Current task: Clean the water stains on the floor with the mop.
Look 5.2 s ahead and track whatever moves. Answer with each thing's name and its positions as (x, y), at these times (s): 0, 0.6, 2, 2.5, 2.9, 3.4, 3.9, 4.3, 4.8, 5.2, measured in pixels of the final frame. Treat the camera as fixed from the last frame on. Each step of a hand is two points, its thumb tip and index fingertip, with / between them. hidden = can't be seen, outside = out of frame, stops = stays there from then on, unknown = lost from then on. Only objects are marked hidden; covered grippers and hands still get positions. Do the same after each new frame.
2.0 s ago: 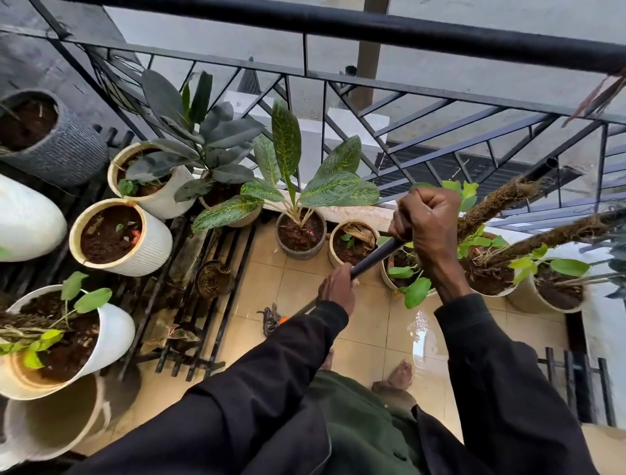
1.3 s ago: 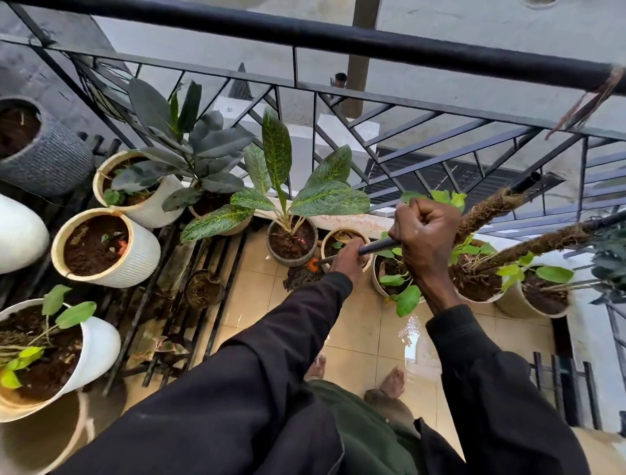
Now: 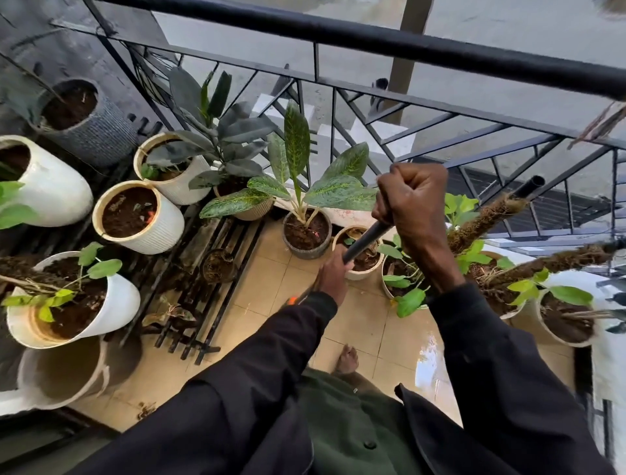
string mop with grey handle and orange fittings: (350, 254) (340, 235) (251, 190) (259, 185) (259, 190) (273, 178) (261, 208) (248, 232) (227, 221) (210, 259)
left hand: (343, 267)/(346, 261) (347, 248)/(349, 244) (270, 208)/(273, 209) (270, 203)/(270, 197) (264, 218)/(271, 208) (282, 196)/(284, 192) (267, 224)/(269, 217) (256, 249)/(262, 238) (241, 237)/(246, 232) (229, 267)/(232, 260)
right hand: (378, 179)/(385, 202) (368, 179)/(361, 201) (228, 160)/(228, 173) (267, 123)/(266, 130) (265, 125)/(265, 134) (273, 144)/(279, 163) (278, 154)/(278, 163) (260, 169)/(260, 179) (219, 182)/(221, 197) (204, 212)/(212, 226)

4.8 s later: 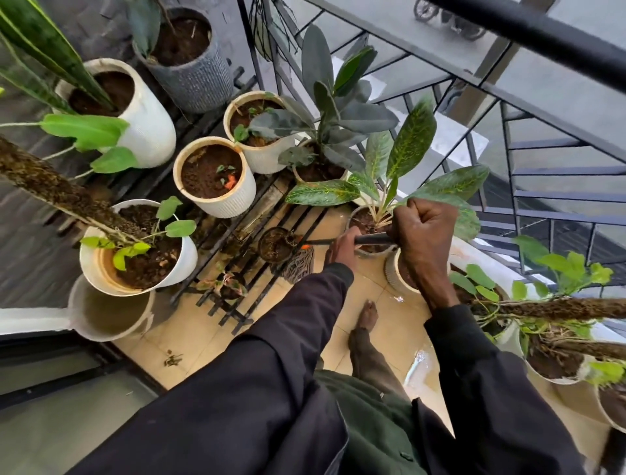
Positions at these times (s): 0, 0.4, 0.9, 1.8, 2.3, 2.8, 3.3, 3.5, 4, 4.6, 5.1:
string mop with grey handle and orange fittings: (360, 240) (332, 277) (329, 397) (225, 463) (138, 411) (125, 414) (113, 426) (113, 417) (144, 424) (189, 454) outside
left hand: (350, 249)/(357, 245) (331, 278)/(333, 271) (341, 371)/(334, 360) (242, 420)/(243, 413) (171, 386)/(175, 376) (170, 390)/(174, 372) (164, 388)/(165, 386) (156, 387)/(161, 379) (182, 395)/(184, 374) (214, 416)/(222, 405) (287, 439)/(296, 441)
right hand: (397, 211)/(400, 233) (371, 242)/(383, 265) (361, 371)/(367, 418) outside (90, 452)/(111, 471) (21, 424)/(52, 440) outside/(4, 463) (0, 453)/(28, 470) (101, 439)/(107, 463) outside outside

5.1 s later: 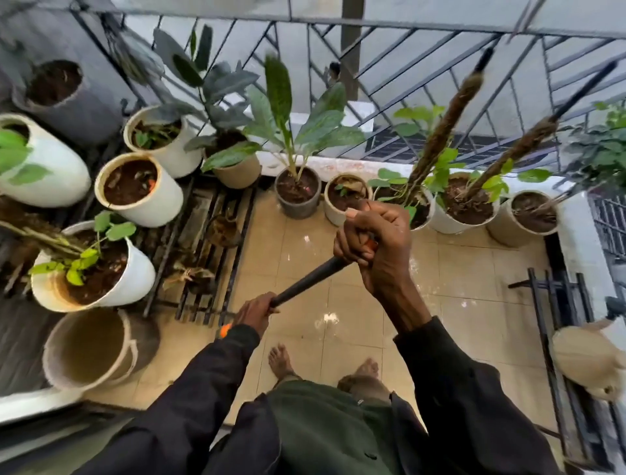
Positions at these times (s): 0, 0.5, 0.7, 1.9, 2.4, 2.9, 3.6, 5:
string mop with grey handle and orange fittings: (279, 300) (480, 289) (587, 292) outside outside outside outside outside
left hand: (270, 312)/(276, 307) (421, 290)/(425, 285) (499, 293)/(496, 288) outside outside outside outside outside
right hand: (341, 213)/(362, 236) outside outside unknown

